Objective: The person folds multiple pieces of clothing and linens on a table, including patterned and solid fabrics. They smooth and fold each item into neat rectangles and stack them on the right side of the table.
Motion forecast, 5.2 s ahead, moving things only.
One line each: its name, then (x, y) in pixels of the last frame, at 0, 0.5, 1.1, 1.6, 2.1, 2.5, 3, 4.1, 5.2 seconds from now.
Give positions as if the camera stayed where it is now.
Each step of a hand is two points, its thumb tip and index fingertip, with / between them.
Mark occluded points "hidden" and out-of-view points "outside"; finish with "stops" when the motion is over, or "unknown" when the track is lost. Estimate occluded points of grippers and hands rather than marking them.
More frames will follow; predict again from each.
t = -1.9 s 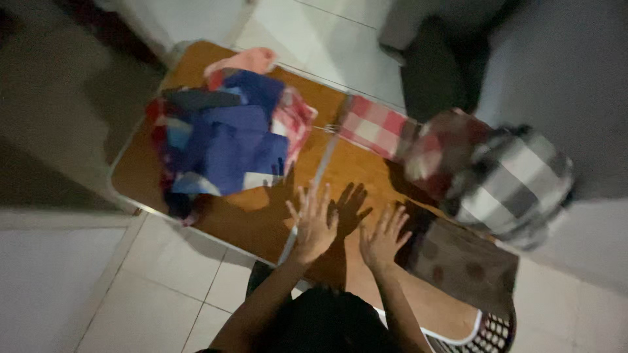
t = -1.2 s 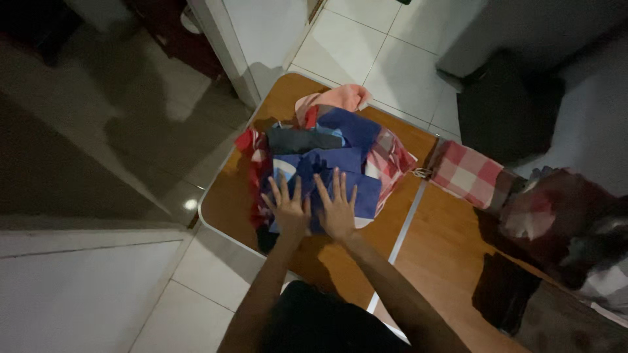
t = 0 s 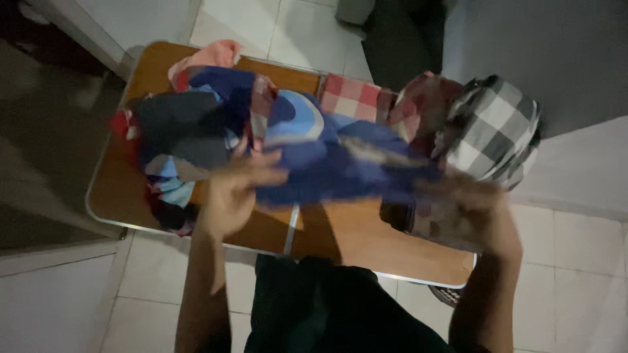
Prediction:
blue patterned pillowcase: (339, 162) (320, 186) (313, 169) (314, 174) (319, 179) (346, 173) (330, 184) (334, 202) (342, 176)
left hand: (250, 186)/(279, 177) (276, 224)/(277, 226) (304, 175)/(302, 153) (292, 184)/(284, 169) (298, 201)/(290, 193) (349, 200)/(336, 175) (285, 189)/(300, 192) (325, 204)/(324, 183) (318, 191)/(314, 171)
right hand: (435, 207)/(430, 191) (371, 220)/(366, 214) (319, 176)/(326, 153) (311, 192)/(316, 170) (302, 226)/(317, 194) (338, 198)/(332, 192) (345, 218)/(336, 203) (346, 196)/(360, 172) (374, 183)/(373, 180)

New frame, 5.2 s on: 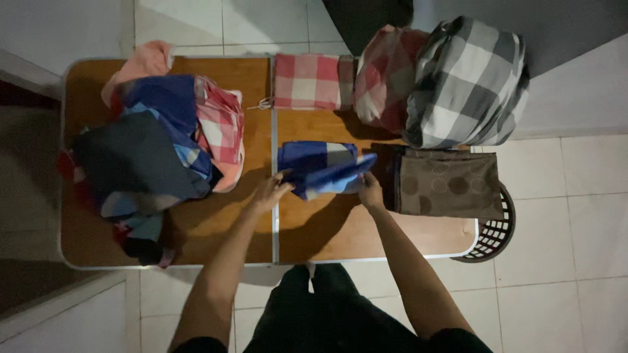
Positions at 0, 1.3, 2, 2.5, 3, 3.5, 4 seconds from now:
blue patterned pillowcase: (322, 171) (419, 170) (467, 181) (456, 178) (453, 184) stops
left hand: (299, 192)/(292, 170) (372, 167)/(375, 165) (439, 183)/(428, 165) (447, 194)/(453, 175) (397, 188)/(401, 164) (219, 190)/(201, 174) (182, 193)/(167, 177)
right hand: (359, 170)/(357, 167) (454, 187)/(456, 169) (470, 189)/(498, 168) (448, 187)/(462, 164) (411, 180)/(431, 155) (253, 187)/(252, 158) (172, 151)/(187, 134)

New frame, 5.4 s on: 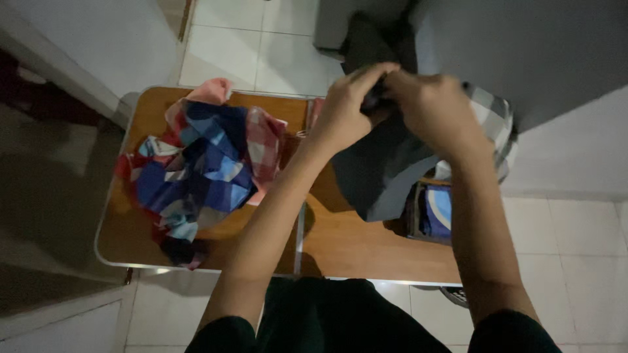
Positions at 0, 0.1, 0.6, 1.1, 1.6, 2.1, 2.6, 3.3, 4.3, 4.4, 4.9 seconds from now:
dark gray cloth: (383, 162) (393, 164) (367, 129) (376, 170) (335, 208) (340, 201) (334, 190) (332, 194) (360, 187) (370, 189) (370, 190)
left hand: (387, 107)/(393, 70) (382, 110)/(398, 83) (347, 66)/(362, 61) (318, 212)/(331, 207) (298, 274)/(304, 273) (313, 179)/(312, 174) (324, 181)/(325, 162) (293, 219)/(274, 205) (371, 218)/(367, 210) (387, 228)/(382, 216) (369, 203)/(362, 180)
right hand: (397, 85)/(390, 78) (400, 104)/(395, 97) (433, 112)/(425, 96) (425, 216)/(427, 191) (389, 268)/(383, 261) (390, 196)/(393, 190) (356, 183)/(367, 166) (327, 203)/(336, 184) (393, 183)/(373, 186) (392, 188)/(381, 188) (378, 195)/(380, 191)

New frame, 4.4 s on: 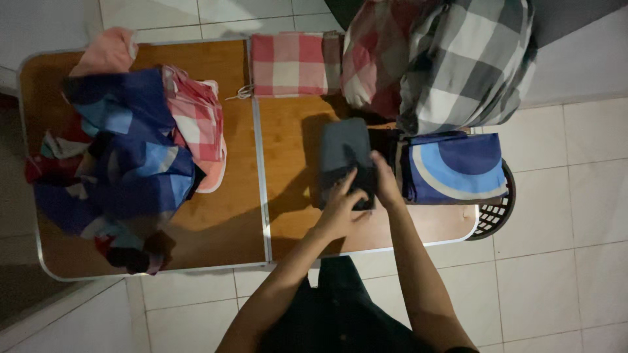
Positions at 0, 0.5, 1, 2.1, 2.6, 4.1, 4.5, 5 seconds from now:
dark gray cloth: (346, 162) (348, 162) (346, 162) (347, 167) (339, 177) (444, 172) stops
left hand: (366, 211)/(360, 197) (345, 181)/(334, 155) (345, 172)/(340, 144) (339, 147)/(322, 120) (339, 169)/(335, 155) (437, 188)/(444, 164) stops
right hand: (373, 157)/(361, 156) (359, 164)/(360, 159) (355, 169)/(368, 148) (342, 202)/(356, 197) (351, 192)/(338, 196) (447, 181)/(464, 158) stops

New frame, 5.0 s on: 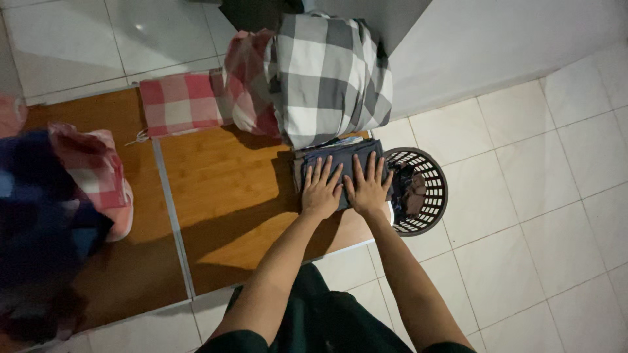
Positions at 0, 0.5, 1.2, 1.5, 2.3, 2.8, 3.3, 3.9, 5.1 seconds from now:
blue patterned pillowcase: (41, 211) (41, 211) (41, 211) (41, 211) (28, 220) (44, 219) (134, 162) (150, 224) (190, 212)
left hand: (341, 187)/(341, 165) (322, 207)/(324, 184) (184, 254)/(155, 239) (129, 272)/(95, 265) (15, 285)/outside (80, 271)/(77, 253) (48, 176)/(40, 154) (93, 326)/(85, 303) (111, 217)/(99, 211)
right hand: (346, 177)/(357, 155) (342, 174)/(354, 150) (221, 219)/(220, 190) (161, 245)/(151, 218) (59, 250)/(38, 240) (52, 270)/(39, 251) (138, 143)/(127, 129) (215, 270)/(193, 245) (235, 152)/(234, 145)

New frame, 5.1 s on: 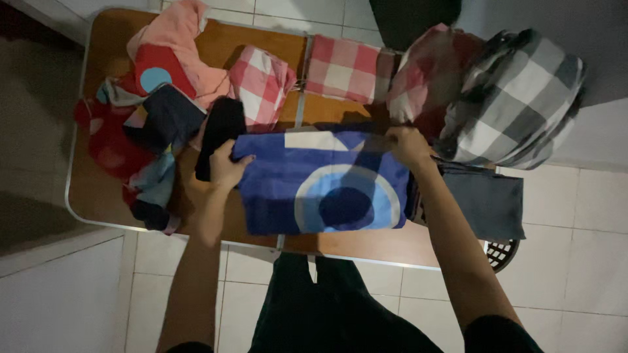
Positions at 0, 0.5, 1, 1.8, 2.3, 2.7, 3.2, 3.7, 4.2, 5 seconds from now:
blue patterned pillowcase: (322, 182) (317, 181) (321, 180) (372, 167) (370, 170) (373, 172) (355, 182) (340, 199) (339, 195) (353, 204)
left hand: (253, 159)/(244, 148) (265, 188)/(241, 180) (266, 197)/(259, 195) (366, 188)/(365, 163) (364, 188)/(366, 161) (343, 239)/(352, 215) (332, 226)/(337, 216) (305, 180)/(300, 170) (330, 195)/(329, 173) (330, 207)/(323, 201)
right hand: (388, 143)/(388, 135) (321, 187)/(333, 161) (312, 197)/(320, 174) (392, 177)/(412, 156) (366, 191)/(380, 167) (362, 243)/(362, 200) (388, 223)/(384, 214) (372, 182)/(376, 180) (336, 205)/(345, 181) (372, 208)/(381, 195)

